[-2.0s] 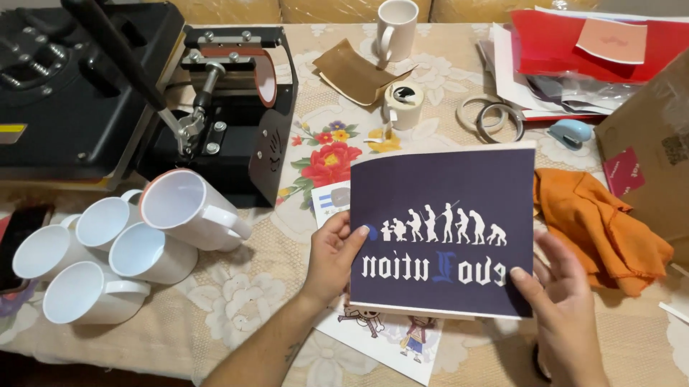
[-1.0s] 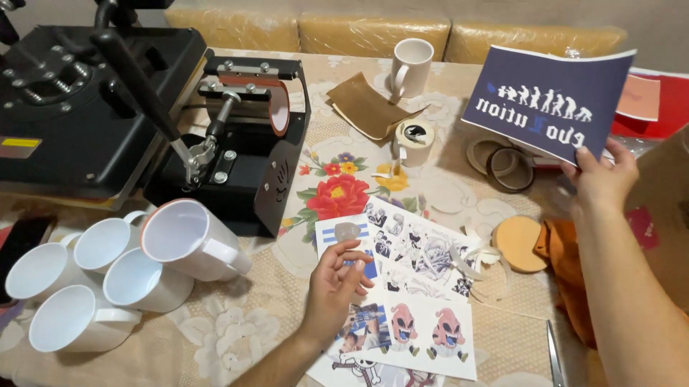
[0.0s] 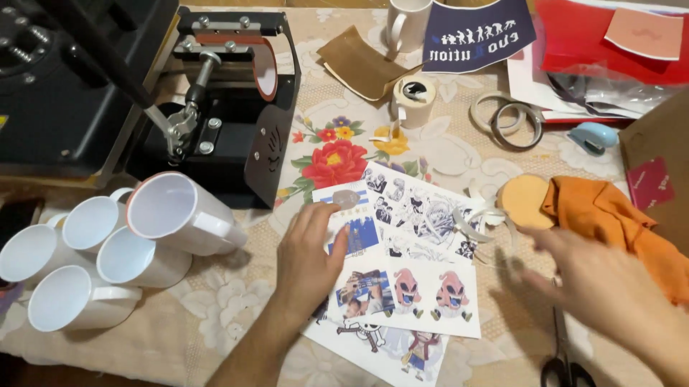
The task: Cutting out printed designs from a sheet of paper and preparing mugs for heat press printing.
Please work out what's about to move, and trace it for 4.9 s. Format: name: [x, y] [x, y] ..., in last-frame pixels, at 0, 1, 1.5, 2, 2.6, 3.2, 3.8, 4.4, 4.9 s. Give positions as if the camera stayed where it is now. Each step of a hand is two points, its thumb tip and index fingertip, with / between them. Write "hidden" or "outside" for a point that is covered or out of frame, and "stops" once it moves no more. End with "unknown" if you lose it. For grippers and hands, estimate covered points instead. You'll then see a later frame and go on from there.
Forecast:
cream Pokémon print sheet: hidden hidden outside outside [477, 245] [478, 217] [534, 146] [562, 166] [559, 173]
lavender two-portrait print strip: hidden hidden outside outside [382, 253] [373, 225] [365, 186] [369, 202] [367, 208]
black-handled scissors: [562, 353] [562, 353] [562, 353] [562, 353] [562, 353] [556, 344] [527, 361] [460, 356] [454, 347]
blue photo and pink cartoon prints: [377, 279] [392, 291] [393, 284] [405, 301] [414, 366] stops
left hand: [346, 229]/[339, 207] [349, 230]/[318, 190] [345, 232]/[326, 198] [343, 223]/[330, 194] [383, 290]/[379, 270] [375, 288]/[371, 254] [380, 276]/[380, 235] [378, 292]/[371, 266] [375, 296]/[380, 263]
right hand: [514, 269]/[526, 233] [546, 342]/[555, 301] [611, 332]/[612, 302] outside [488, 362]/[501, 331] [571, 383]/[562, 334] [531, 380]/[518, 374] [429, 369]/[440, 354] [423, 363]/[432, 345]

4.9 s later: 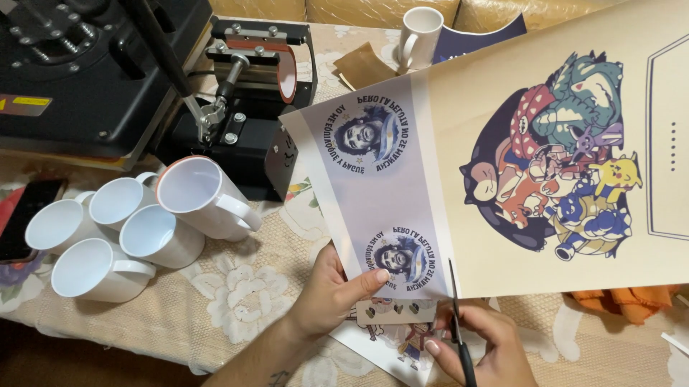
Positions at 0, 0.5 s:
right hand: [426, 342]/[435, 327] [427, 340]/[440, 341]

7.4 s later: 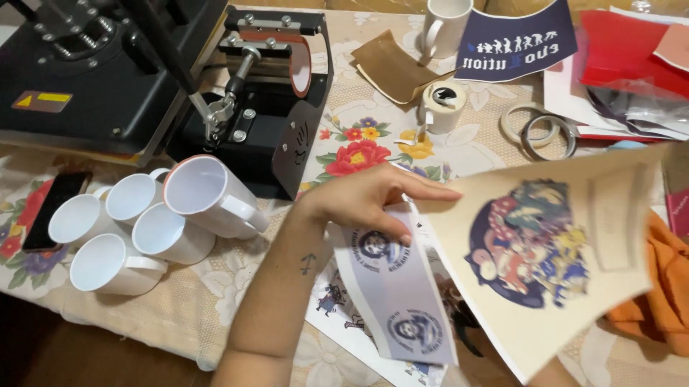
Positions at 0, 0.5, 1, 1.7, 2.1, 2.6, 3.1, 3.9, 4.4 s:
navy evolution print: [515, 47] [515, 47] [515, 47] [515, 47] [515, 47] [515, 47] outside outside [599, 17]
cream Pokémon print sheet: [533, 247] [470, 204] [522, 133] [533, 19] [514, 51] [509, 51] [508, 52] outside [666, 27]
lavender two-portrait print strip: [393, 290] [364, 278] [363, 271] [387, 209] [397, 203] [392, 203] [394, 195] [408, 202] [416, 221]
left hand: [413, 244]/[459, 197] [379, 239]/[427, 201] [368, 229]/[404, 162] [351, 180]/[368, 135] [358, 183]/[376, 139] [356, 184]/[375, 144] [359, 183]/[376, 142] [375, 191]/[397, 156] [388, 204]/[416, 173]

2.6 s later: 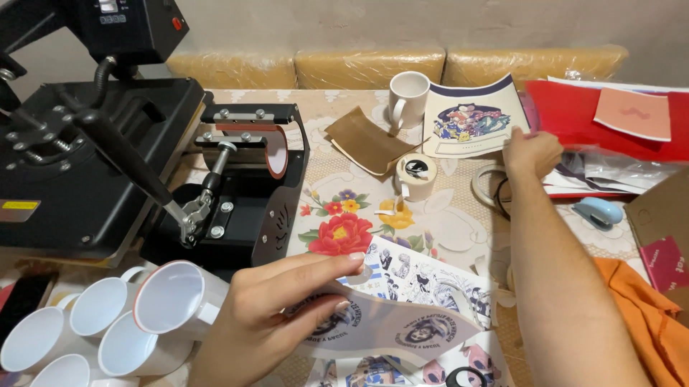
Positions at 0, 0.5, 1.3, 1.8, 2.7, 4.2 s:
navy evolution print: [474, 88] [474, 88] [540, 39] [542, 101] [547, 97] [547, 97]
cream Pokémon print sheet: [472, 121] [471, 121] [550, 73] [603, 105] [592, 122] [592, 122]
lavender two-portrait print strip: [382, 328] [383, 317] [399, 317] [410, 341] [407, 284] [442, 344]
black-handled scissors: [458, 378] [458, 378] [458, 378] [458, 378] [458, 378] [511, 382]
left hand: [343, 304]/[358, 265] [345, 301]/[359, 261] [363, 304]/[381, 269] [378, 321]/[403, 288] [415, 371]/[404, 298] outside/[365, 309]
right hand: [514, 127]/[526, 142] [510, 133]/[524, 148] [593, 113]/[593, 107] [625, 114]/[616, 118] [460, 330]/[447, 314] outside/[492, 377]

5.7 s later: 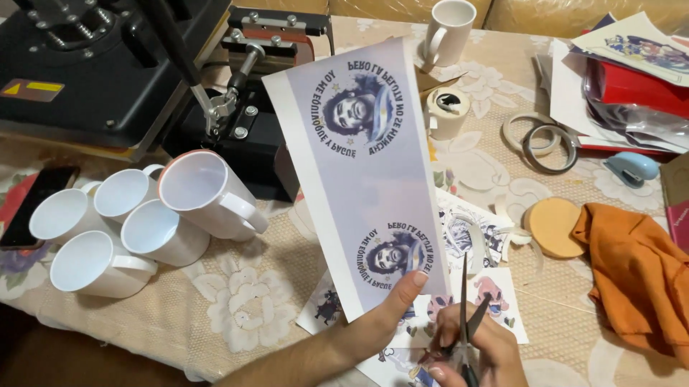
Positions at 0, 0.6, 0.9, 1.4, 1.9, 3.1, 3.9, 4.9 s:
lavender two-portrait print strip: [366, 183] [408, 199] [412, 202] [417, 203] [417, 206] [415, 205] [419, 192] [425, 245]
black-handled scissors: [464, 328] [466, 343] [466, 345] [466, 346] [466, 337] [466, 331] [474, 320] [477, 323]
left hand: [423, 272]/[432, 254] [448, 301]/[445, 350] [449, 303]/[448, 346] [448, 303]/[448, 338] [448, 302]/[450, 337] [450, 299]/[447, 339] [366, 269]/[342, 196] [409, 291]/[402, 225]
right hand: [429, 362]/[445, 344] [435, 356]/[433, 333] [435, 356]/[432, 334] [435, 353]/[433, 326] [433, 352]/[435, 343] [436, 341]/[432, 334] [448, 325]/[459, 331] [462, 343]/[438, 320]

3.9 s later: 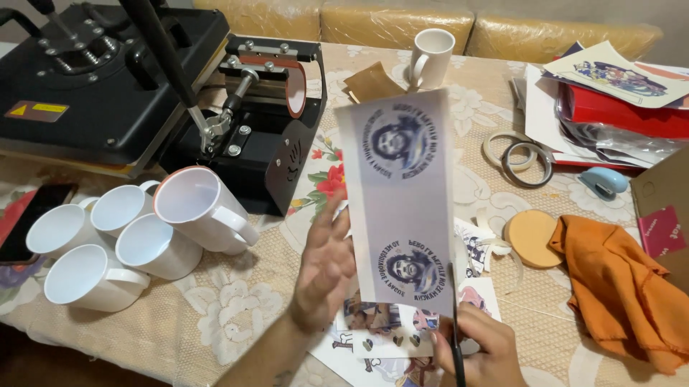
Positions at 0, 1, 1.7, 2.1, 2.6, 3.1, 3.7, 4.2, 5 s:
lavender two-portrait print strip: [402, 204] [405, 254] [402, 253] [402, 252] [399, 252] [409, 268] [408, 265] [404, 276] [416, 290]
left hand: [346, 275]/[325, 208] [391, 299]/[384, 235] [389, 298]/[378, 230] [389, 298]/[377, 230] [389, 297]/[376, 229] [397, 309]/[392, 240] [394, 307]/[384, 241] [387, 287]/[370, 221] [396, 306]/[383, 238]
right hand: [430, 333]/[441, 339] [443, 350]/[421, 328] [435, 350]/[421, 327] [430, 349]/[423, 325] [418, 349]/[424, 321] [419, 343]/[421, 313] [424, 347]/[431, 322] [420, 343]/[418, 315] [438, 336]/[424, 321]

